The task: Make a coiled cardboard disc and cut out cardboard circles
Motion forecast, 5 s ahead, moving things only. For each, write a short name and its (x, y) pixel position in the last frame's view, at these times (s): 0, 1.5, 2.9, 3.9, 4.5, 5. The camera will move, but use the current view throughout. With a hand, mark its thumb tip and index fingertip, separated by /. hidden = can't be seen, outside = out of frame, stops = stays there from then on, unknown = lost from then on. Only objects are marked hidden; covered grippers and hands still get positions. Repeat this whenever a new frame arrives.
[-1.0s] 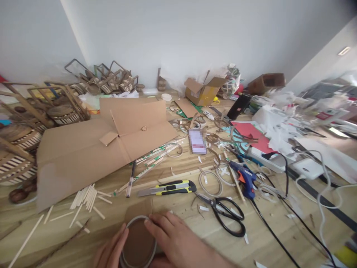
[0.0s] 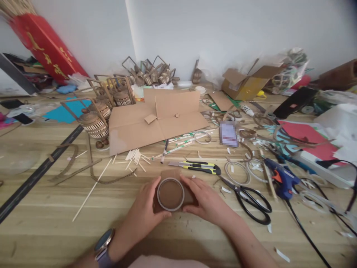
black and clear pen: (165, 151) (162, 157) (195, 187) (193, 191) (192, 190) (190, 193)
left hand: (163, 210)/(161, 178) (171, 210)/(170, 178) (170, 216)/(169, 178) (169, 214)/(170, 177) (170, 214)/(171, 176) (168, 211)/(167, 176)
right hand: (185, 209)/(178, 177) (168, 152)/(167, 151) (191, 188)/(182, 181) (184, 210)/(183, 190) (181, 209)/(181, 189) (183, 208)/(180, 191)

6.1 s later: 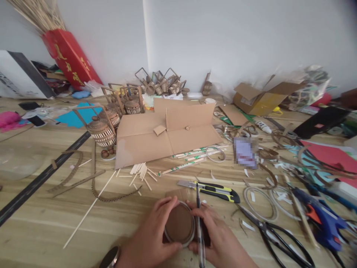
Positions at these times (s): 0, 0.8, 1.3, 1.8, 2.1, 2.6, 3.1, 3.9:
black and clear pen: (200, 227) (217, 224) (233, 215) (206, 218) (201, 218) (205, 214) (196, 222) (198, 218)
irregular dark cardboard offcut: (186, 222) (186, 224) (178, 227) stops
left hand: (174, 244)/(178, 201) (173, 245)/(177, 196) (178, 244)/(178, 192) stops
right hand: (193, 245)/(186, 218) (206, 216)/(197, 207) (216, 208)/(211, 207) (194, 214)/(189, 216) (186, 216)/(180, 216) (190, 211)/(186, 213) (185, 223)/(179, 228) (184, 217)/(178, 219)

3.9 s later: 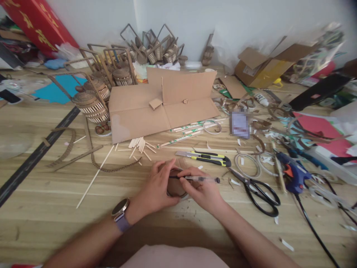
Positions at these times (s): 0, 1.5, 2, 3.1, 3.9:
black and clear pen: (195, 179) (192, 178) (195, 169) (198, 172) (207, 193)
right hand: (183, 179)/(177, 180) (184, 180)/(183, 187) (189, 178)/(191, 184) (188, 175)/(183, 178) (191, 182)/(188, 186)

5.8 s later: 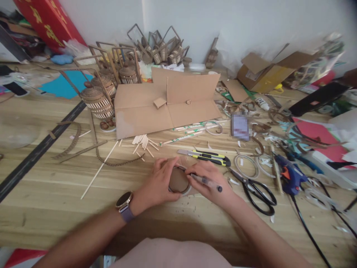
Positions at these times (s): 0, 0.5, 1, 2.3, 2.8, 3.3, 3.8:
black and clear pen: (202, 180) (204, 180) (193, 181) (198, 166) (190, 167) (192, 189) (212, 189)
left hand: (178, 194)/(179, 159) (178, 194)/(180, 159) (177, 194)/(180, 160) (178, 195)/(181, 161) (178, 195)/(179, 159) (179, 194)/(181, 161) (174, 191)/(172, 190)
right hand: (189, 175)/(186, 178) (190, 176)/(187, 177) (181, 180)/(178, 183) (190, 173)/(192, 179) (180, 171)/(176, 174) (188, 185)/(188, 192) (201, 187)/(197, 181)

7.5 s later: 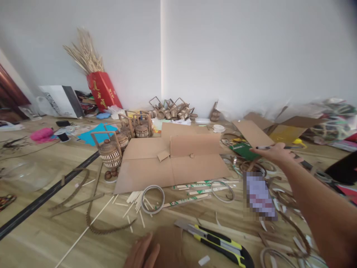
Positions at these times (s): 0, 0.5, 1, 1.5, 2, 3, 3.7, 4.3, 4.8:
white tape roll: (152, 199) (152, 199) (152, 199) (168, 201) (211, 207) hidden hidden (210, 214) (210, 214)
black and clear pen: hidden (258, 152) (194, 174) (182, 191) (225, 207) hidden hidden hidden (244, 225)
irregular dark cardboard offcut: (170, 249) (170, 249) (170, 249) (170, 249) (170, 249) outside outside stops
large flattened cardboard box: (171, 162) (171, 162) (170, 162) (170, 162) (162, 141) hidden (185, 201) (185, 174) (184, 154)
yellow and black utility knife: (216, 242) (216, 242) (216, 242) (216, 242) (216, 242) (216, 242) (216, 242) (216, 242) (204, 240)

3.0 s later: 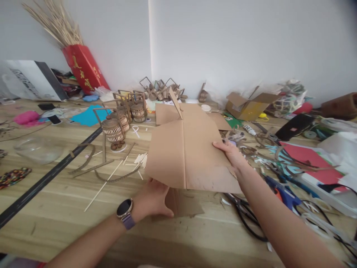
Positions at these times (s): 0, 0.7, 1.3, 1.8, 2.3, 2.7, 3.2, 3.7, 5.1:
irregular dark cardboard offcut: (180, 203) (111, 203) stops
large flattened cardboard box: hidden (180, 161) (179, 142) (178, 125) (181, 157) (175, 174) (178, 182) (183, 184) (187, 186)
yellow and black utility knife: (198, 174) (198, 174) (198, 174) (194, 174) (213, 175) (237, 177) (213, 198) (209, 205) (186, 183)
left hand: (170, 213)/(174, 182) (127, 173)/(125, 167) unknown

